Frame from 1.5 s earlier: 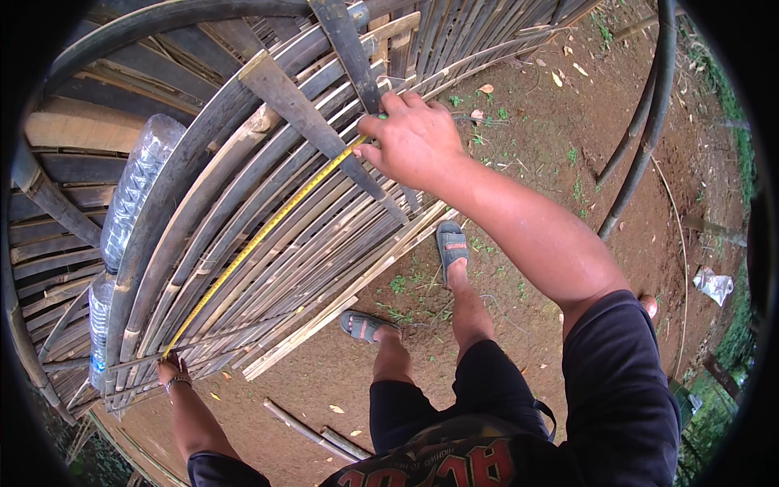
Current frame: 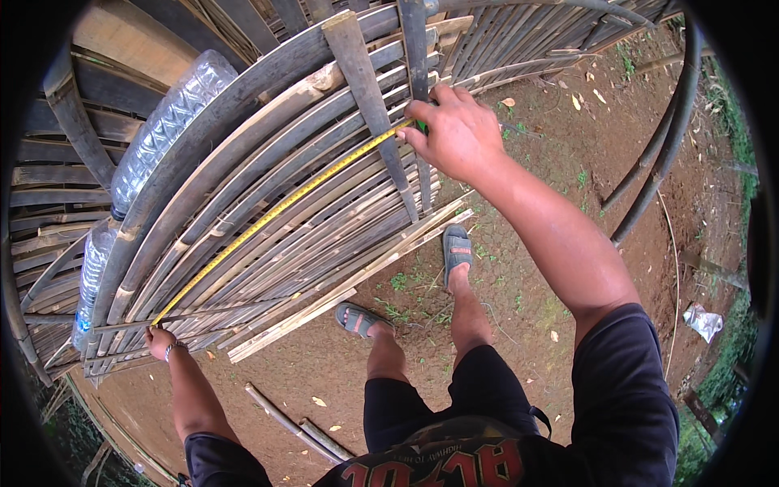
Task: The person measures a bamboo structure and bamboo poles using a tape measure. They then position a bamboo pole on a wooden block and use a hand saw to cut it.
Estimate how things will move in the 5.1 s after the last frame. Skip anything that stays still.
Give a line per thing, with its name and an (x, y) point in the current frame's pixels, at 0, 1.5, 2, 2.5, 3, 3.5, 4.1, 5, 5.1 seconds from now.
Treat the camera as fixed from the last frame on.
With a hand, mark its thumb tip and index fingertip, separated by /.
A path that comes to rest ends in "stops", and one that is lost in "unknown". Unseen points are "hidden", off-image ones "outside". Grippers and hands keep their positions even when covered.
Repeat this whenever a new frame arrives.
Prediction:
green tape measure with yellow blade: (420, 123) (418, 122) (431, 118) (427, 122) (417, 196) (479, 238) (421, 225) (423, 216) (425, 211)
left hand: (151, 328)/(147, 329) (153, 326)/(145, 323) (160, 323)/(153, 320) (157, 322)/(153, 319) (179, 330)/(181, 330) (258, 356)/(260, 357) (248, 317)/(250, 315) (241, 301)/(238, 300) (239, 302)/(236, 300)
right hand: (409, 132)/(415, 115) (408, 132)/(414, 116) (413, 128)/(421, 109) (417, 126)/(426, 108) (424, 187)/(431, 172) (479, 238)/(481, 227) (438, 200)/(440, 193) (428, 201)/(431, 193) (428, 200)/(431, 191)

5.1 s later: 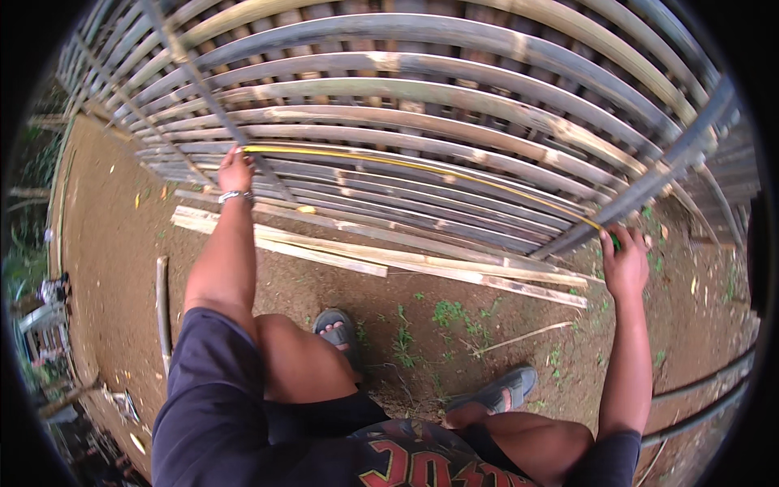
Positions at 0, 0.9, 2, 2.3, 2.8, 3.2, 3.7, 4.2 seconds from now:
green tape measure with yellow blade: (612, 240) (599, 230) (577, 219) (600, 230) stops
left hand: (240, 148)/(239, 144) (225, 149)/(222, 144) (230, 142)/(223, 147) (315, 66)/(291, 46) (608, 208)/(606, 189) (598, 205)/(597, 192) (598, 206)/(597, 199) (592, 208)/(596, 197)

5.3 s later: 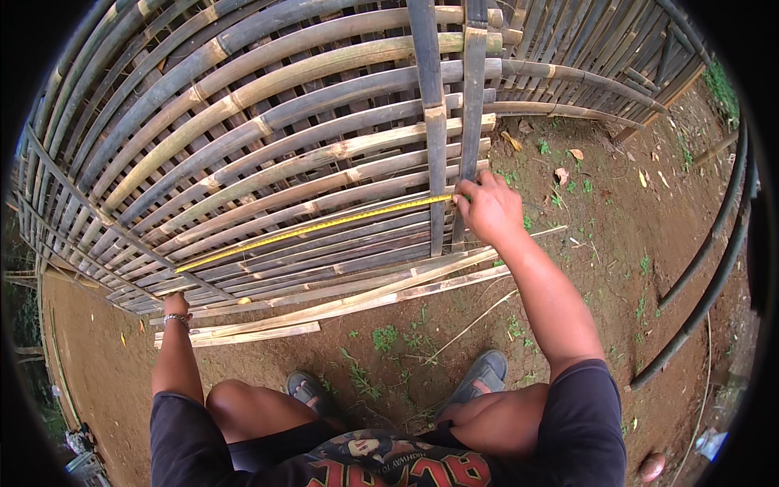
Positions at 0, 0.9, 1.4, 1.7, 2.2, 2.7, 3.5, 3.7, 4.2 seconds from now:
green tape measure with yellow blade: (464, 196) (460, 194) (454, 238) (456, 283) (442, 295) (385, 302) (397, 322) (391, 322) (392, 326)
left hand: (185, 292)/(182, 289) (192, 256)/(181, 262) (183, 277)/(180, 278) (188, 292)/(188, 289) (193, 287)/(193, 280) (264, 269)/(267, 266) (346, 304)/(347, 293) (262, 249)/(265, 227) (170, 272)/(161, 259)
right hand: (461, 200)/(463, 192) (474, 193)/(477, 187) (464, 236)/(467, 227) (451, 287)/(456, 277) (433, 304)/(432, 282) (377, 318)/(384, 280) (387, 338)/(384, 310) (379, 337)/(375, 306) outside

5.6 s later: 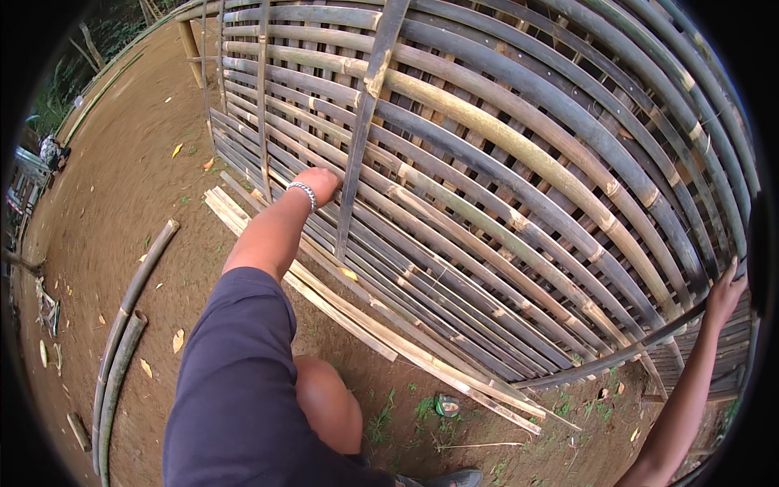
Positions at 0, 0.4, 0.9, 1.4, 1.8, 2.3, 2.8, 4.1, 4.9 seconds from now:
green tape measure with yellow blade: (447, 405) (447, 405) (447, 405) (447, 405) (447, 405) (447, 405) (439, 398) (711, 323) (740, 313)
left hand: (330, 194)/(329, 188) (329, 191)/(327, 185) (329, 186)/(330, 189) (328, 200)/(333, 183) (327, 166)/(334, 141) (318, 170)/(314, 153) (371, 301)/(373, 298) outside outside
right hand: (735, 256)/(743, 260) (729, 256)/(737, 261) (733, 263)/(740, 267) (727, 256)/(738, 264) (722, 264)/(740, 280) (498, 393)/(507, 374) (435, 411)/(444, 388) (686, 333)/(700, 291) (729, 317)/(740, 291)

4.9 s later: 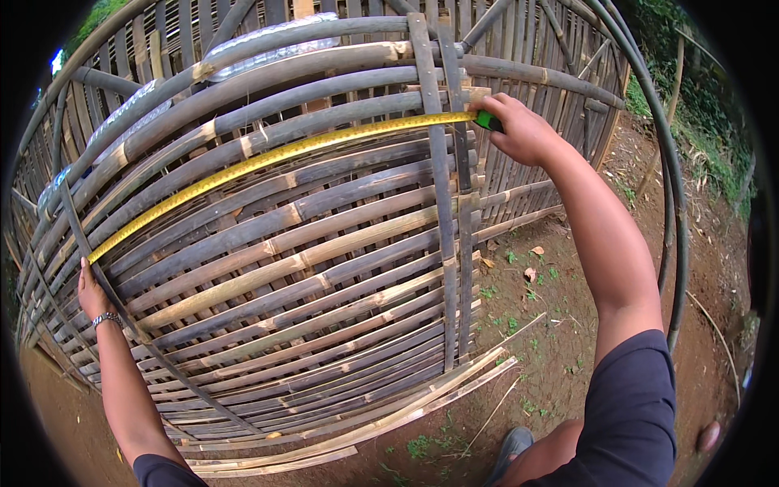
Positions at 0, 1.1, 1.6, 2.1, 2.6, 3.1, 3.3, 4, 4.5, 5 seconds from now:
green tape measure with yellow blade: (488, 121) (482, 198) (467, 322) (480, 310) (476, 308) (474, 309) (474, 309) (468, 385) (403, 449) outside
left hand: (82, 259)/(90, 258) (89, 311)/(97, 307) (193, 400)/(195, 394) (199, 401)/(200, 400) (193, 400)/(193, 397) (195, 399)/(193, 397) (194, 399)/(192, 396) (186, 438)/(186, 434) (252, 455)/(257, 455) outside
right hand: (494, 132)/(476, 107) (492, 210)/(472, 190) (493, 320)/(475, 307) (493, 314)/(477, 303) (489, 316)/(471, 302) (488, 318)/(471, 301) (488, 318)/(471, 301) (482, 390)/(462, 378) (417, 458)/(390, 439) outside

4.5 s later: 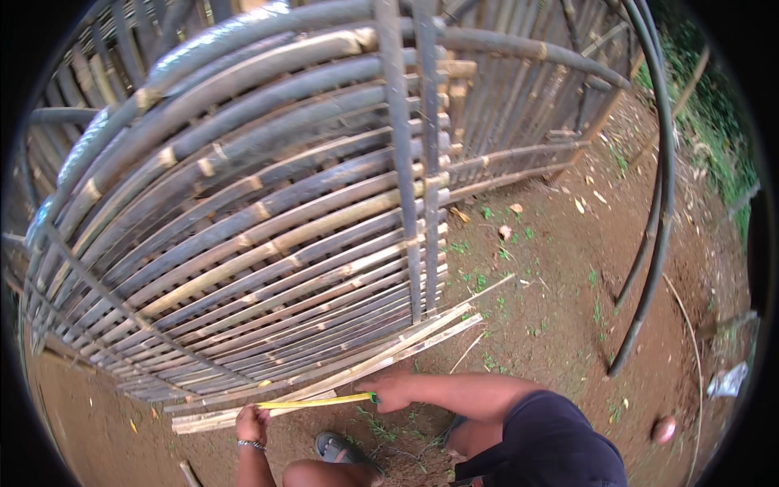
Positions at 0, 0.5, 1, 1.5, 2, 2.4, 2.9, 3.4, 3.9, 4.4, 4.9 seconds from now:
green tape measure with yellow blade: (374, 397) outside outside outside outside hidden hidden hidden hidden hidden hidden
left hand: (249, 406)/(253, 406) outside outside outside outside outside unknown
right hand: (384, 408)/(362, 389) outside outside (408, 346)/(402, 327) outside outside outside/(149, 481) outside unknown

